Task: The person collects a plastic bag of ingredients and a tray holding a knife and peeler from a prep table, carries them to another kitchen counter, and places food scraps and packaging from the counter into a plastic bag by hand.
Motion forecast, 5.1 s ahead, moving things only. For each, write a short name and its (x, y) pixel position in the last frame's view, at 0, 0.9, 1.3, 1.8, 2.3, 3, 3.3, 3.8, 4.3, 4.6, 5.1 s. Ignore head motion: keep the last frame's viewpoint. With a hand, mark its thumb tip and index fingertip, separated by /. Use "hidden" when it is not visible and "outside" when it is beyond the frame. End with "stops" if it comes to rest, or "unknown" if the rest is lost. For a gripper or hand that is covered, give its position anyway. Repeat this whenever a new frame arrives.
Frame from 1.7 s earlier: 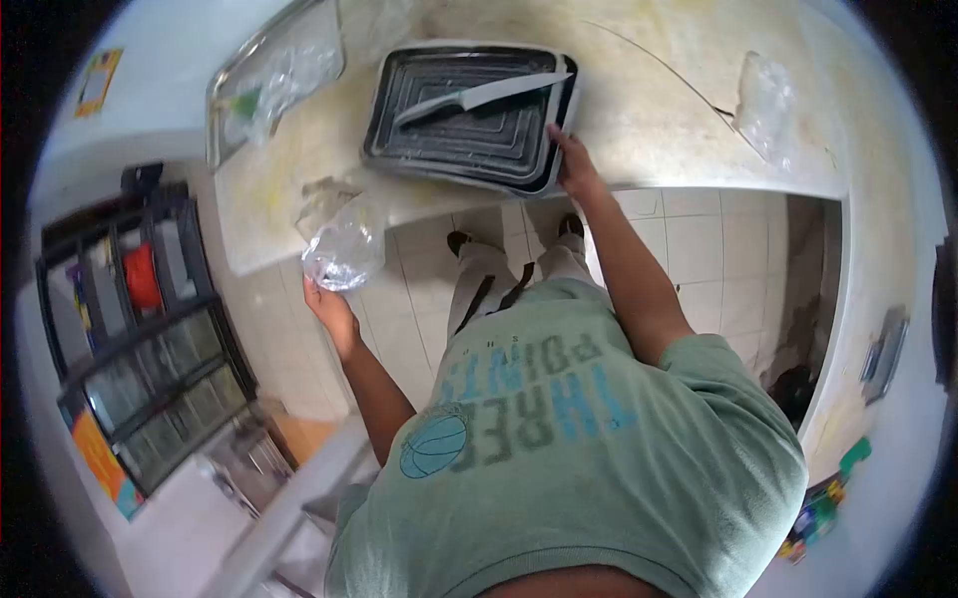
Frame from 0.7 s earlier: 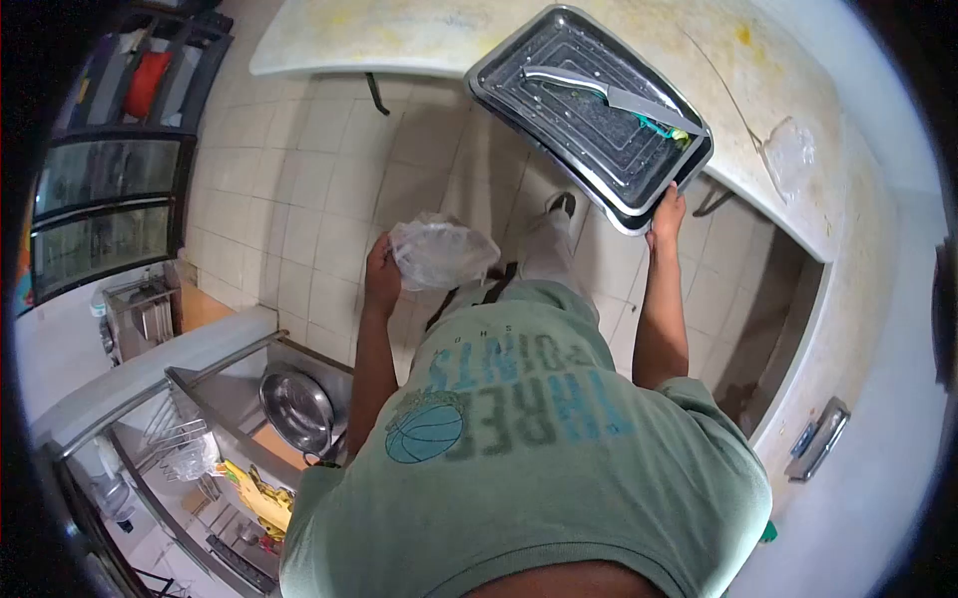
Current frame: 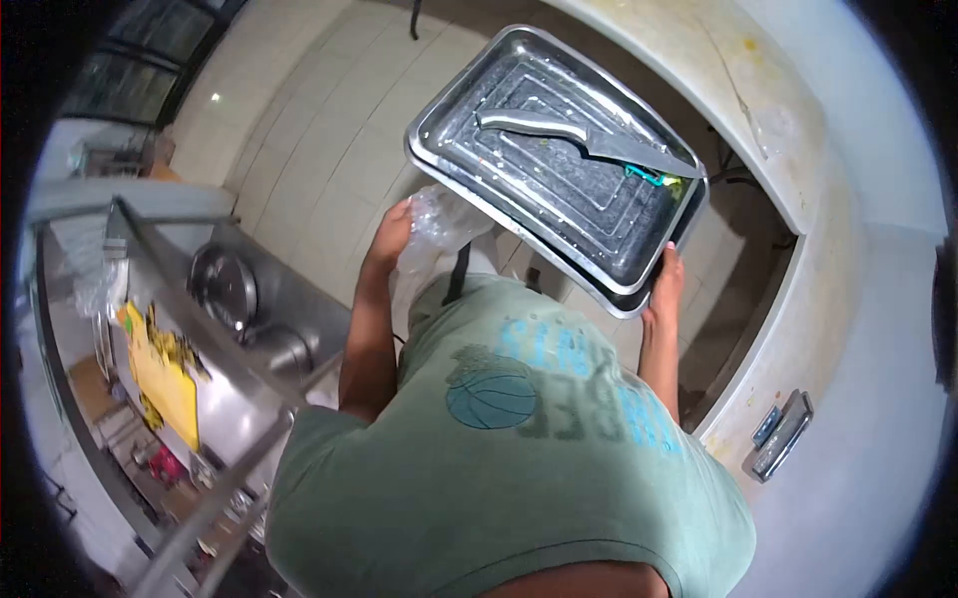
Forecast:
stacked metal trays with knife and peeler: (557, 164) (455, 510) (411, 557) (409, 559) (422, 559) (433, 516) (432, 493) (439, 508) (561, 532) (592, 507) (574, 474)
clear plastic bag: (445, 221) (392, 485) (381, 517) (393, 524) (395, 528) (383, 537) (370, 527) (345, 486) (372, 474) (411, 508) (440, 514)
left hand: (419, 205)/(431, 201) (391, 463)/(403, 448) (386, 508)/(397, 502) (383, 500)/(394, 495) (378, 519)/(382, 520) (359, 539)/(361, 545) (349, 535)/(352, 540) (316, 484)/(326, 484) (360, 463)/(369, 465) (392, 502)/(398, 500) (420, 507)/(421, 510)
right hand: (671, 244)/(653, 236) (551, 542)/(547, 527) (507, 579)/(502, 565) (505, 583)/(498, 570) (514, 579)/(507, 566) (511, 539)/(506, 524) (507, 527)/(509, 501) (489, 538)/(482, 527) (577, 548)/(578, 537) (619, 525)/(615, 513) (627, 485)/(619, 474)

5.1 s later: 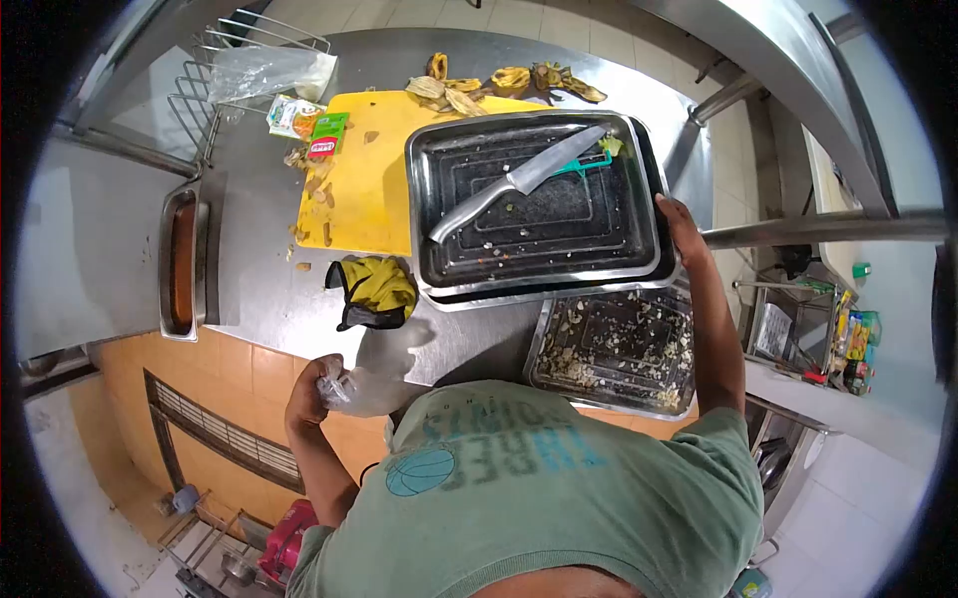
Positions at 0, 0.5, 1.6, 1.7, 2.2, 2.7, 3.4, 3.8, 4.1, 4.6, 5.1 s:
stacked metal trays with knife and peeler: (539, 206) (513, 199) stops
clear plastic bag: (374, 381) (289, 414) (176, 335) (181, 334) (200, 344) (191, 376) (225, 330) (229, 327) (213, 325) (192, 332) (208, 314)
dark-spotted banana peel bunch: (566, 82) (566, 82) (252, 301) (222, 372) (255, 371) (131, 393) hidden hidden hidden hidden hidden
pale banana peels: (446, 96) (446, 96) (446, 96) (446, 96) (446, 96) (446, 96) (446, 96) (450, 86) (339, 101) (191, 313) hidden
yellow banana peels: (509, 79) (509, 79) (509, 79) (509, 79) (509, 79) (509, 79) (509, 79) (509, 79) (509, 79) (509, 79) (453, 74)
left hand: (324, 363)/(332, 372) (189, 407)/(206, 378) (141, 311)/(149, 298) (139, 309)/(154, 296) (130, 323)/(132, 309) (134, 352)/(149, 344) (145, 333)/(158, 321) (145, 314)/(157, 297) (139, 295)/(154, 279) (122, 305)/(135, 292) (136, 322)/(147, 311)
right hand: (659, 196)/(643, 203) (648, 170)/(653, 177) (287, 235)/(284, 174) (231, 266)/(219, 243) (281, 353)/(275, 321) (175, 394)/(148, 369) (427, 116)/(454, 74) (455, 78)/(451, 70) (349, 79)/(344, 65) (218, 295)/(206, 286) (379, 90)/(418, 64)

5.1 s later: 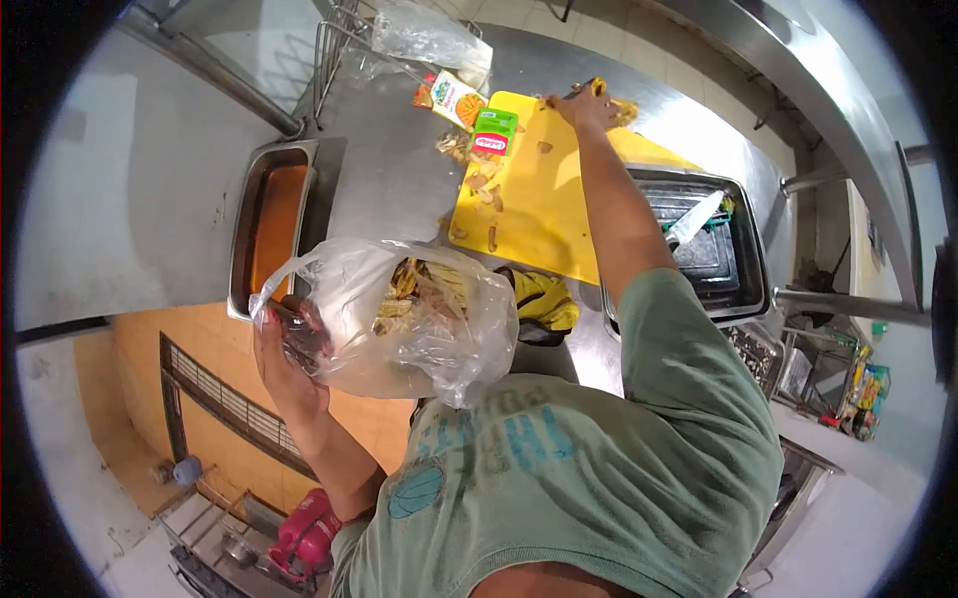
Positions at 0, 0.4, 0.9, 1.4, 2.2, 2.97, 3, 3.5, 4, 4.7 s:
clear plastic bag: (401, 318) (399, 324) (390, 331) (397, 327) (417, 301) (408, 295) (407, 295) (398, 312) (352, 324) (319, 328)
yellow banana peels: (611, 105) (573, 92) (434, 293) hidden hidden hidden hidden hidden hidden hidden
small banana peel scraps: hidden hidden (543, 117) (543, 117) (562, 101) (533, 92) (528, 91) (526, 93) hidden hidden
left hand: (264, 313)/(283, 299) (262, 316)/(283, 301) (276, 271)/(304, 261) (250, 300)/(274, 288) (268, 282)/(291, 280) (265, 273)/(288, 278) (265, 274)/(288, 277) (259, 301)/(290, 296) (254, 282)/(278, 280) (223, 294)/(243, 290)
right hand: (549, 100)/(587, 86) (576, 93)/(576, 82) (469, 285)/(459, 260) (529, 106)/(532, 92) (575, 117)/(576, 110) (536, 97)/(548, 80) (530, 97)/(543, 80) (530, 93)/(531, 94) (476, 163)/(468, 153) (419, 236)/(412, 224)

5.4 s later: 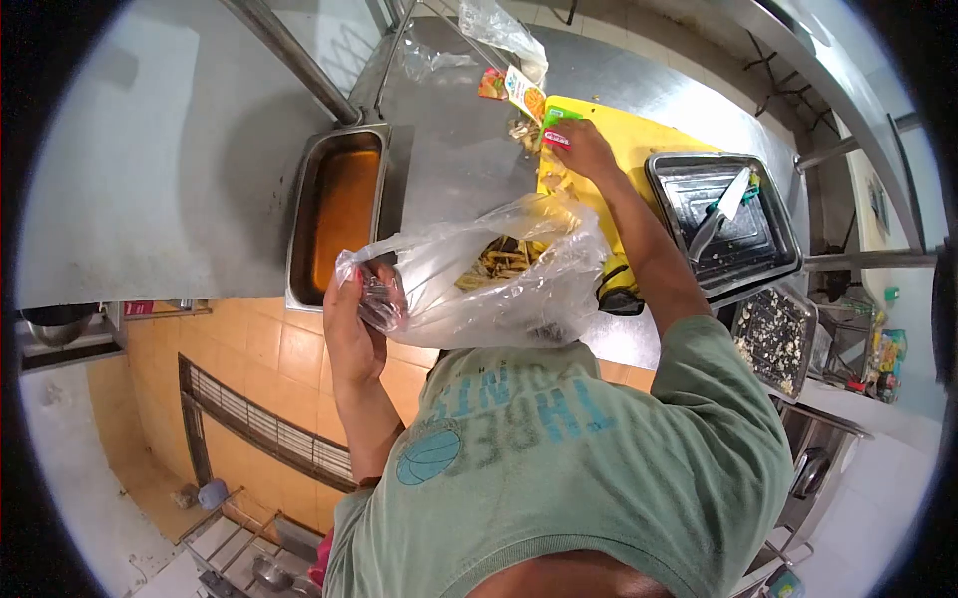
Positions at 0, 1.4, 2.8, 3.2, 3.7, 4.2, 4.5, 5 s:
clear plastic bag: (482, 277) (574, 267) (455, 270) (492, 251) (459, 274) (431, 262) (427, 226) (417, 231)
green and red seasoning packet: (560, 127) (627, 147) hidden hidden (450, 283) (444, 272) (440, 248) (429, 233)
green, white and orange sachet: (525, 94) (525, 94) (583, 92) (653, 109) (473, 124) (403, 125) (423, 122) (423, 122)
small clear plastic wrapper: (434, 61) (434, 61) (434, 61) (434, 61) (434, 61) (434, 61) (434, 61) (407, 80)
left hand: (351, 271)/(373, 268) (447, 206)/(476, 219) (315, 251)/(340, 241) (359, 199)/(390, 204) (336, 261)/(366, 261) (309, 281)/(340, 286) (313, 245)/(345, 257) (302, 268)/(341, 265)
right hand: (557, 143)/(551, 128) (664, 149)/(658, 128) (587, 110)/(588, 98) (642, 144)/(649, 131) (489, 158)/(485, 147) (412, 165)/(407, 140) (459, 108)/(445, 96) (424, 86)/(419, 75)

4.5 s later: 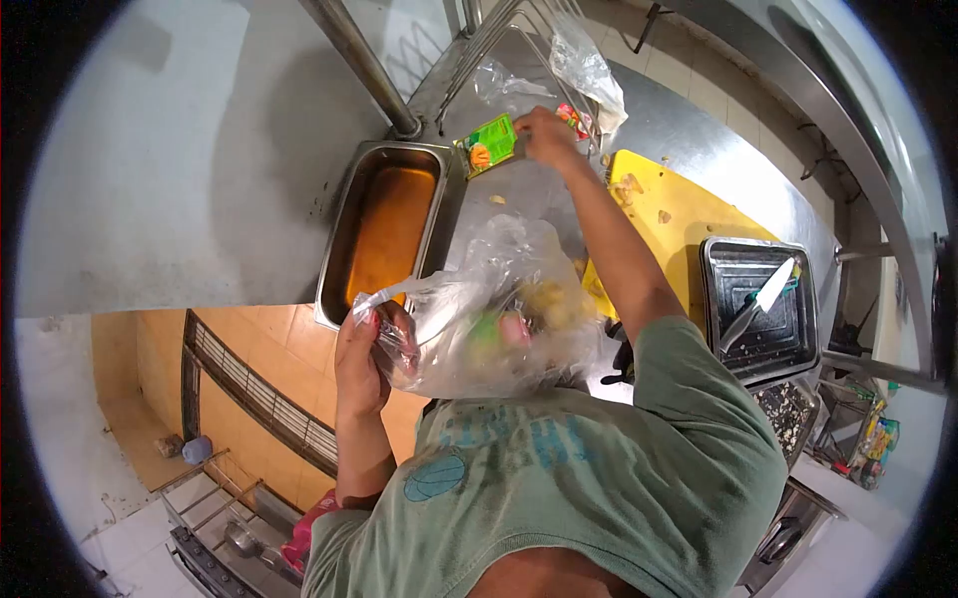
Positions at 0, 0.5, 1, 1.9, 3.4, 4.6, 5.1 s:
clear plastic bag: (491, 311) (482, 319) (477, 386) (489, 395) (457, 376) (506, 367) (536, 380)
green and red seasoning packet: (498, 332) (489, 318) (480, 368) (496, 360) (453, 355) (498, 347) (518, 361)
small clear plastic wrapper: (506, 84) (473, 101) (575, 381) hidden hidden hidden hidden
small heap of vegetable peelings: (591, 191) (591, 191) (591, 191) hidden hidden (578, 190) (565, 212)
left hand: (366, 311)/(398, 324) (353, 337)/(392, 330) (351, 357)/(389, 334) (369, 426)/(396, 399) (362, 365)/(410, 362) (371, 367)/(408, 359) (400, 388)/(426, 359)
right hand: (527, 144)/(515, 127) (498, 117)/(494, 103) (585, 392)/(579, 391) (525, 137)/(547, 110) (492, 192)/(495, 171) (569, 192)/(590, 172) (557, 208)/(560, 202)

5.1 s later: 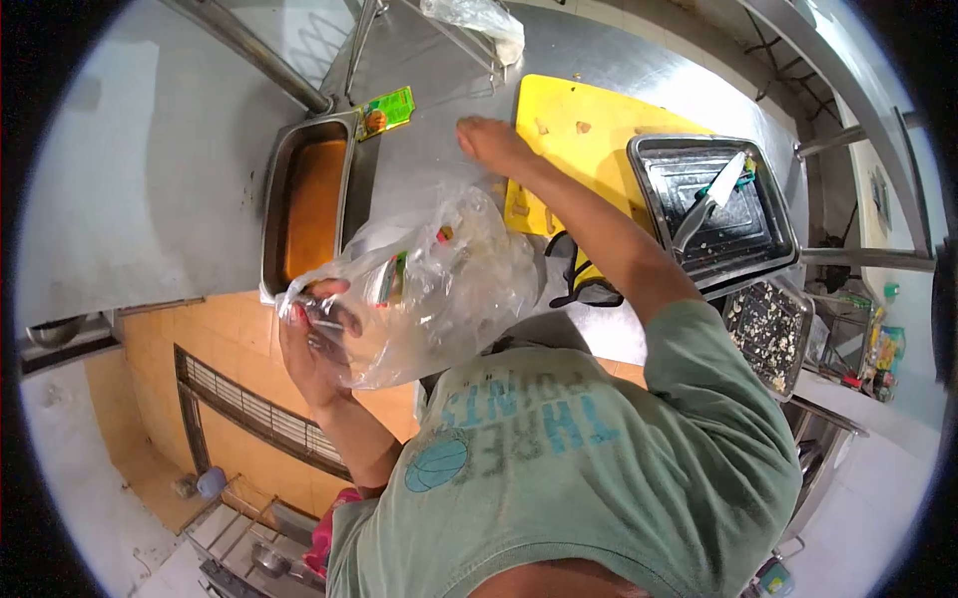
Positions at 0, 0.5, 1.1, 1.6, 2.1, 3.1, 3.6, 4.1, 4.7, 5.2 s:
clear plastic bag: (431, 287) (429, 315) (433, 278) (422, 274) (415, 265) (358, 257) (389, 261) (383, 315) (411, 295) (391, 278)
green and red seasoning packet: (407, 269) (414, 313) (420, 293) hidden hidden hidden hidden (370, 313) hidden hidden
small heap of vegetable peelings: (470, 141) (406, 276) hidden hidden hidden hidden hidden hidden hidden hidden
brown ginger peelings: hidden (539, 182) (539, 182) (519, 193) (537, 205) (537, 205) (537, 205) (537, 205) (514, 213) (507, 204)
yellow cloth with black trim: (584, 272) (584, 272) (584, 272) (584, 272) (607, 291) (636, 303) stops
left hand: (290, 311)/(314, 282) (289, 332)/(324, 312) (229, 333)/(258, 301) (206, 324)/(227, 287) (209, 293)/(235, 265) (219, 235)/(255, 247) (201, 266)/(227, 257) (255, 336)/(288, 310) (222, 350)/(235, 317) (199, 304)/(215, 278)
right hand: (461, 138)/(465, 132) (399, 288)/(407, 287) (542, 151)/(513, 164) (509, 188)/(507, 163) (585, 296)/(588, 282) (534, 262)/(547, 250) (528, 264)/(538, 249) (417, 279)/(407, 268) (505, 223)/(533, 181) (503, 222)/(511, 212)

